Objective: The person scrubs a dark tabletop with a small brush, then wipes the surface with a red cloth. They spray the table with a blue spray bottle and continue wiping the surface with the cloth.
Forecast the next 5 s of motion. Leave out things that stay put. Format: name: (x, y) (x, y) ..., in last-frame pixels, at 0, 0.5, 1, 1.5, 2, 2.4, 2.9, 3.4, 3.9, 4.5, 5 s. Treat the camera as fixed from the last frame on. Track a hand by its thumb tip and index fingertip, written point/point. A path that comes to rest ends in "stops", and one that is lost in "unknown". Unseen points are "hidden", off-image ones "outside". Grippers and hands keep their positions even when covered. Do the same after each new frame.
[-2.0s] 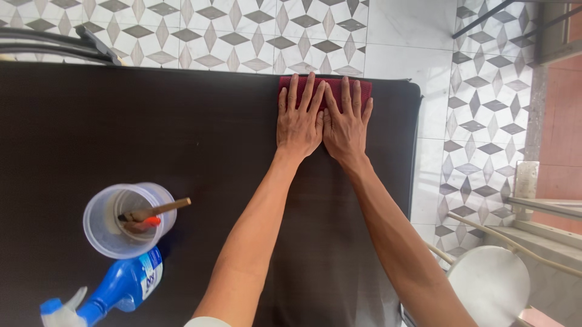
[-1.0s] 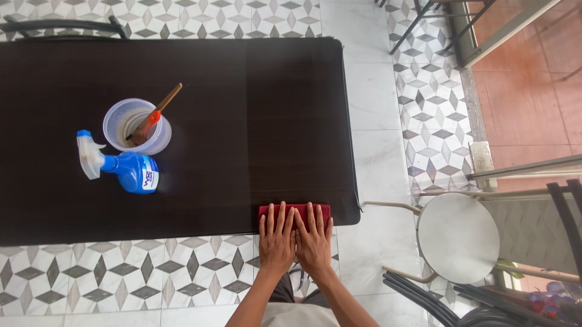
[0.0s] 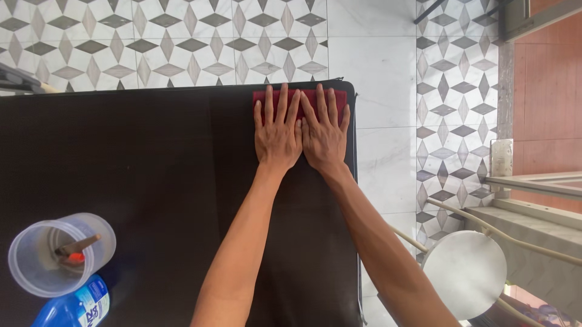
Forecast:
red cloth: (300, 109) (303, 114) (308, 282) (309, 315) (310, 204) (308, 94) (311, 146) (310, 294) outside (315, 211) (310, 99)
left hand: (299, 119)/(296, 90) (302, 128)/(298, 99) (307, 294)/(303, 266) (308, 324)/(304, 298) (310, 213)/(305, 185) (307, 104)/(303, 75) (310, 159)/(306, 131) (311, 305)/(306, 279) outside/(308, 319) (315, 219)/(311, 192) (311, 107)/(307, 78)
right hand: (304, 120)/(303, 93) (305, 129)/(306, 101) (309, 297)/(312, 270) (310, 326)/(312, 302) (312, 213)/(313, 187) (312, 105)/(312, 77) (313, 160)/(313, 133) (313, 308)/(315, 281) outside/(316, 321) (319, 220)/(319, 194) (313, 109)/(314, 81)

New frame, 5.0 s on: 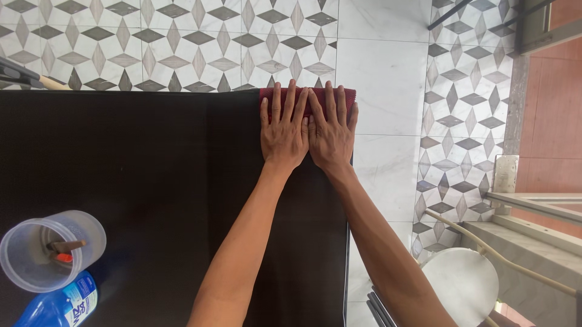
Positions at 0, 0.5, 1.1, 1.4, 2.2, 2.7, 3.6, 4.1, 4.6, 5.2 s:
red cloth: (307, 107) (304, 201) outside outside (274, 131) (268, 148) outside (262, 246) (263, 113) (261, 201)
left hand: (308, 116)/(305, 86) (304, 212)/(300, 183) outside outside (272, 141)/(269, 111) (267, 159)/(262, 129) outside (261, 255)/(257, 227) (262, 124)/(259, 93) (259, 214)/(255, 185)
right hand: (310, 118)/(312, 89) (307, 213)/(308, 185) outside outside (276, 143)/(276, 113) (269, 158)/(270, 129) outside (265, 254)/(267, 227) (265, 124)/(267, 96) (265, 214)/(266, 185)

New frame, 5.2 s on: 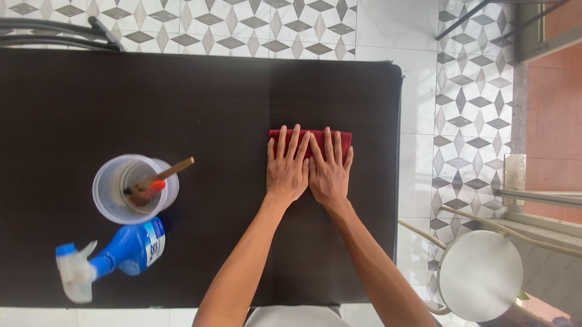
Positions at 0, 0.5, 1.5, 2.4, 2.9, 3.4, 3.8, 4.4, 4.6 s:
red cloth: (310, 148) (300, 285) (309, 164) (309, 132) (298, 291) (299, 309) (311, 217) (320, 94) (318, 85)
left hand: (308, 159)/(307, 133) (299, 301)/(295, 274) (308, 169)/(307, 144) (307, 143)/(306, 116) (297, 303)/(295, 278) (299, 318)/(296, 293) (310, 223)/(308, 198) (317, 99)/(317, 72) (317, 93)/(317, 66)
right hand: (312, 160)/(314, 135) (303, 298)/(304, 274) (309, 170)/(312, 147) (311, 143)/(313, 117) (301, 301)/(302, 276) (300, 316)/(303, 291) (312, 224)/(315, 201) (320, 100)/(322, 76) (319, 94)/(322, 70)

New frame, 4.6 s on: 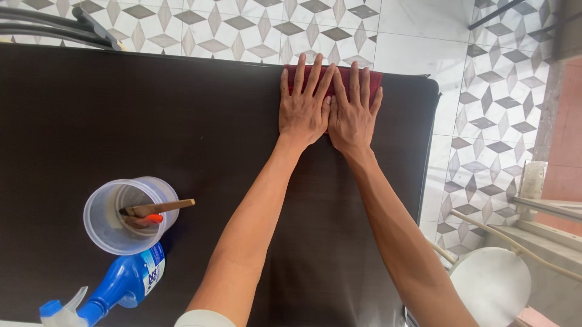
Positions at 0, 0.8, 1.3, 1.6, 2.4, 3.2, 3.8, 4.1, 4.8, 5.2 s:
red cloth: (331, 89) (314, 316) outside (336, 265) (360, 102) outside (364, 273) (376, 178) (385, 129) (373, 265)
left hand: (330, 98)/(332, 66) (312, 322)/(312, 296) outside/(319, 314) (334, 271)/(336, 243) (360, 109)/(362, 78) outside/(353, 315) (359, 276)/(362, 249) (374, 183)/(378, 154) (384, 141)/(387, 110) (369, 273)/(371, 246)
right hand: (332, 100)/(337, 71) (315, 324)/(320, 301) outside/(327, 319) (337, 270)/(344, 245) (363, 111)/(368, 84) outside/(362, 317) (363, 280)/(372, 255) (378, 185)/(385, 158) (388, 140)/(396, 112) (373, 276)/(381, 250)

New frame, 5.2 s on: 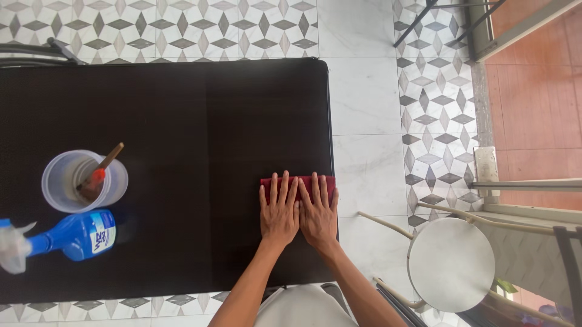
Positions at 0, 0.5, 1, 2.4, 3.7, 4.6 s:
red cloth: (298, 193) (295, 255) (289, 276) (171, 244) (167, 252) (167, 252)
blue spray bottle: (68, 236) (68, 236) (68, 236) (68, 236) (254, 316) outside
left hand: (297, 202)/(294, 178) (294, 267)/(290, 241) (263, 281)/(262, 272) (151, 284)/(150, 276) (178, 286)/(189, 284) (250, 312)/(258, 308)
right hand: (300, 202)/(302, 179) (297, 263)/(296, 240) (304, 274)/(298, 262) (139, 203)/(140, 195) (242, 282)/(246, 284) (299, 304)/(300, 310)

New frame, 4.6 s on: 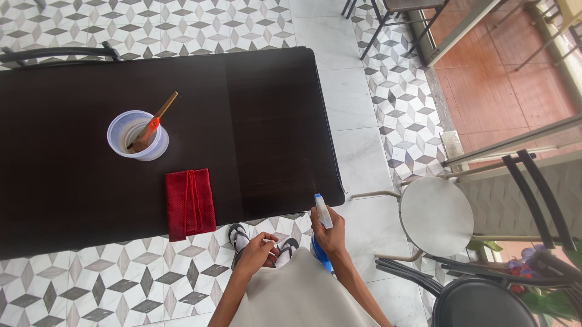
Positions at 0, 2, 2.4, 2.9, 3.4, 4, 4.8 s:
blue spray bottle: (322, 236) (295, 159) (297, 144) (280, 141) (284, 179) (309, 264) (314, 184)
right hand: (312, 208)/(313, 218) (291, 142)/(291, 155) (294, 113)/(294, 126) (272, 109)/(275, 127) (275, 146)/(278, 159) (300, 230)/(303, 237) (309, 150)/(308, 160)

